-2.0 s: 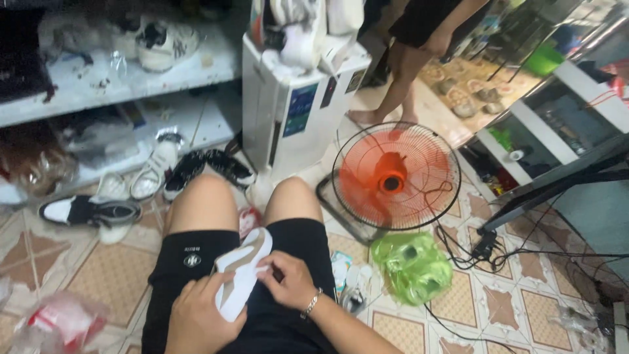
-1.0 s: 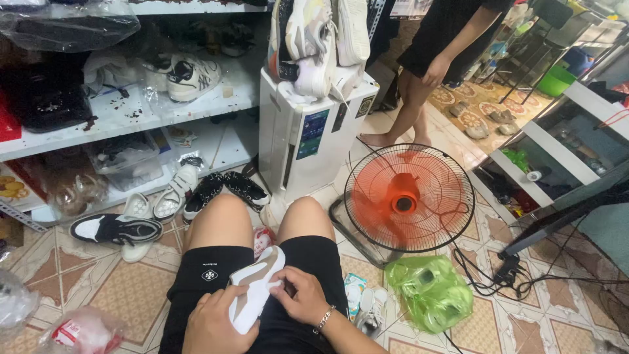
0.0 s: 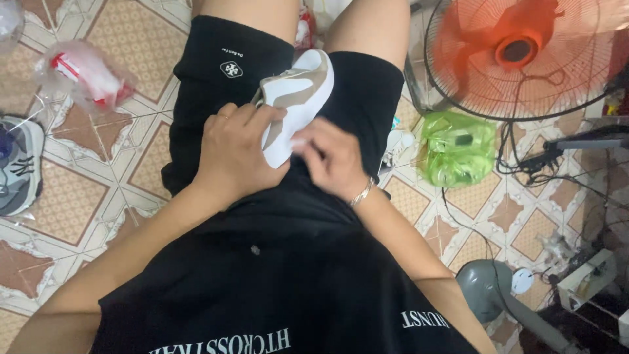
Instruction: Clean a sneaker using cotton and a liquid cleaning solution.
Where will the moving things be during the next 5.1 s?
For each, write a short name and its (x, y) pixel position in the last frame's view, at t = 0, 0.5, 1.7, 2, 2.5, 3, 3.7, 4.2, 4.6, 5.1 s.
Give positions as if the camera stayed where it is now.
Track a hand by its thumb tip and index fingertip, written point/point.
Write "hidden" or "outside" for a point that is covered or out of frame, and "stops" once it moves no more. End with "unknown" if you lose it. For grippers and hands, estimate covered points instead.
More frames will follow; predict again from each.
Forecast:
small white cotton piece: (297, 144) (299, 143) (295, 144) (294, 144) (293, 144) (307, 122) (287, 139) (312, 108) (298, 128) (308, 119)
right hand: (305, 138)/(299, 133) (304, 137)/(302, 133) (301, 138)/(299, 134) (302, 139)/(297, 135) (296, 139)/(295, 135) (302, 131)/(301, 128) (295, 129)/(293, 126) (308, 116)/(307, 114) (308, 121)/(307, 118) (309, 129)/(308, 127)

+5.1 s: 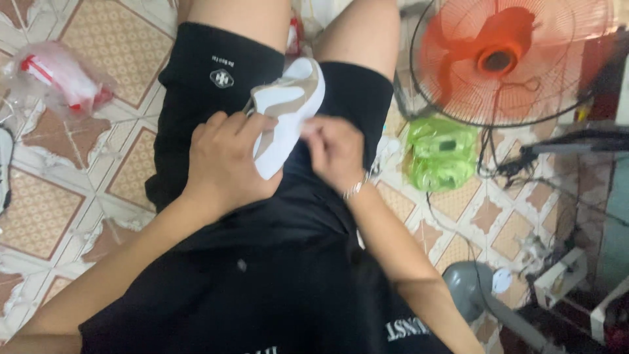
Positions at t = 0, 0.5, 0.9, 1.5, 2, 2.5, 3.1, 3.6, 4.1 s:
small white cotton piece: (307, 127) (306, 140) (295, 152) (292, 157) (308, 130) (291, 157) (296, 154) (296, 166) (311, 142)
left hand: (277, 161)/(272, 128) (277, 165)/(273, 129) (277, 166)/(272, 130) (280, 163)/(276, 127) (281, 162)/(279, 127) (290, 164)/(281, 126) (286, 161)/(278, 128) (284, 158)/(281, 128) (286, 174)/(282, 122)
right hand: (308, 137)/(306, 135) (302, 146)/(301, 142) (297, 149)/(296, 146) (297, 151)/(297, 149) (299, 140)/(301, 139) (294, 157)/(292, 154) (297, 155)/(295, 152) (300, 157)/(298, 155) (310, 142)/(313, 138)

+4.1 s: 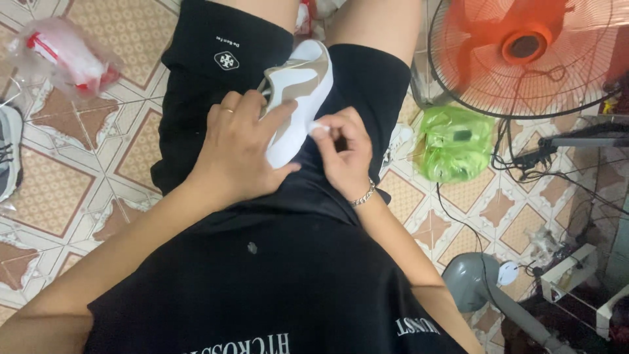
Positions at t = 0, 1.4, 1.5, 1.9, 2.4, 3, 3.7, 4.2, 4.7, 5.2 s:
white and beige sneaker: (297, 98) (317, 105) (318, 105) (313, 102) (317, 100) (319, 102) (317, 97) (313, 100) (313, 101) (273, 95)
small white cotton piece: (318, 128) (333, 149) (346, 133) (340, 138) (347, 128) (348, 129) (339, 139) (341, 137) (349, 126) (326, 127)
left hand: (292, 161)/(289, 105) (333, 147)/(318, 93) (335, 149)/(320, 96) (334, 148)/(325, 98) (330, 145)/(323, 98) (328, 140)/(313, 78) (324, 143)/(306, 78) (328, 140)/(300, 76) (326, 131)/(303, 71) (278, 92)/(263, 72)
right hand: (317, 128)/(320, 124) (336, 138)/(336, 138) (338, 135)/(339, 135) (337, 137)/(337, 134) (338, 134)/(339, 132) (341, 132)/(340, 132) (340, 131)/(339, 131) (338, 132)/(336, 130) (339, 127)/(339, 126) (325, 132)/(326, 131)

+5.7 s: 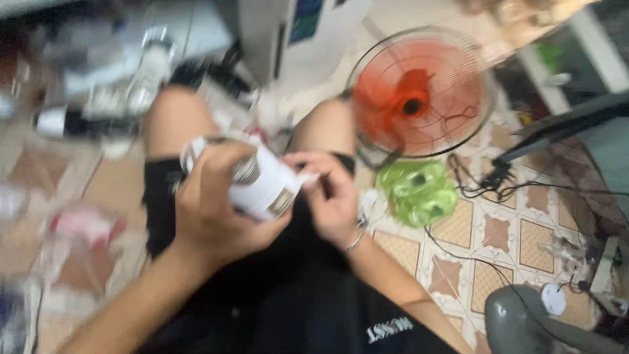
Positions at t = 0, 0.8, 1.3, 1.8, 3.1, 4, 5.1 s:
white and beige sneaker: (246, 177) (203, 179) (203, 178) (201, 178) (205, 168) (253, 175) (278, 169)
small white cotton piece: (308, 179) (286, 177) (282, 182) (279, 198) (289, 170) (326, 162) (348, 169)
left hand: (286, 200)/(248, 150) (277, 195)/(256, 148) (278, 196)/(250, 144) (280, 193)/(253, 145) (277, 173)/(271, 137) (314, 173)/(312, 138) (319, 177)/(321, 139)
right hand: (306, 180)/(301, 178) (280, 181)/(279, 181) (277, 181)/(277, 180) (281, 188)/(280, 185) (288, 171)/(289, 169) (324, 161)/(324, 161) (346, 170)/(344, 168)

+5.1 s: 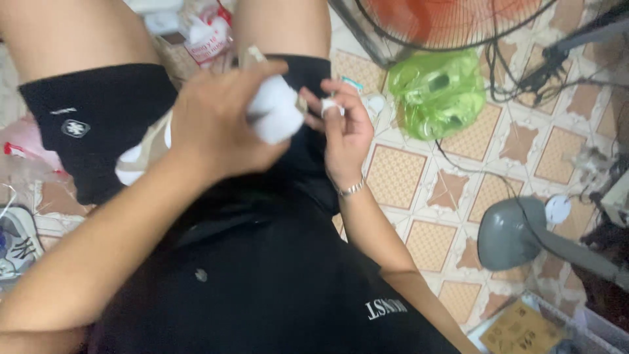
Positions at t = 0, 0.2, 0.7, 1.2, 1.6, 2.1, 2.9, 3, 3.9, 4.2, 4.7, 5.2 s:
white and beige sneaker: (216, 123) (218, 135) (157, 158) (147, 161) (150, 173) (157, 155) (193, 127) (219, 118) (234, 111) (238, 113) (208, 106) (216, 115)
small white cotton piece: (331, 106) (300, 125) (231, 155) (217, 178) (229, 155) (215, 184) (278, 112) (299, 87) (284, 73) (278, 80) (242, 109) (260, 130)
left hand: (283, 127)/(278, 70) (265, 152)/(238, 99) (217, 169)/(156, 150) (208, 175)/(143, 158) (212, 181)/(143, 169) (213, 166)/(154, 147) (208, 131)/(185, 70) (225, 89)/(212, 37) (249, 64)/(231, 45) (253, 59)/(233, 54) (169, 170)/(127, 121) (232, 171)/(186, 145)
right hand: (329, 109)/(326, 105) (302, 124)/(300, 120) (228, 150)/(235, 149) (214, 154)/(223, 153) (224, 155)/(234, 150) (213, 157)/(222, 155) (274, 110)/(279, 105) (297, 88)/(299, 86) (278, 82)/(278, 82) (270, 82)/(273, 83) (242, 112)/(244, 108) (253, 131)/(256, 132)

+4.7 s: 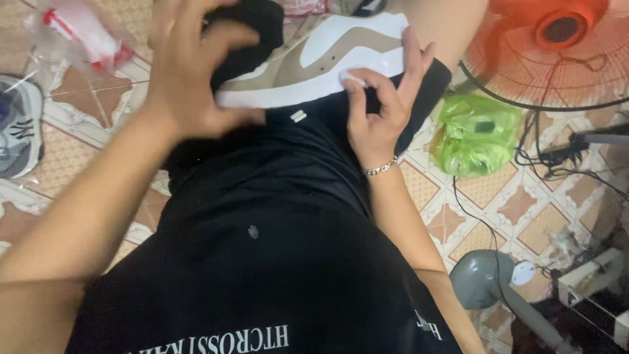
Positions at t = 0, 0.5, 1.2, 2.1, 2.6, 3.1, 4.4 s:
white and beige sneaker: (319, 61) (362, 77) (314, 128) hidden hidden hidden hidden
small white cotton piece: (351, 79) (388, 109) hidden outside outside hidden hidden
left hand: (266, 109)/(248, 41) (350, 138)/(332, 95) (311, 160)/(300, 117) outside outside outside (330, 24)/outside
right hand: (349, 82)/(353, 79) (383, 107)/(380, 109) (379, 157)/(408, 114) unknown

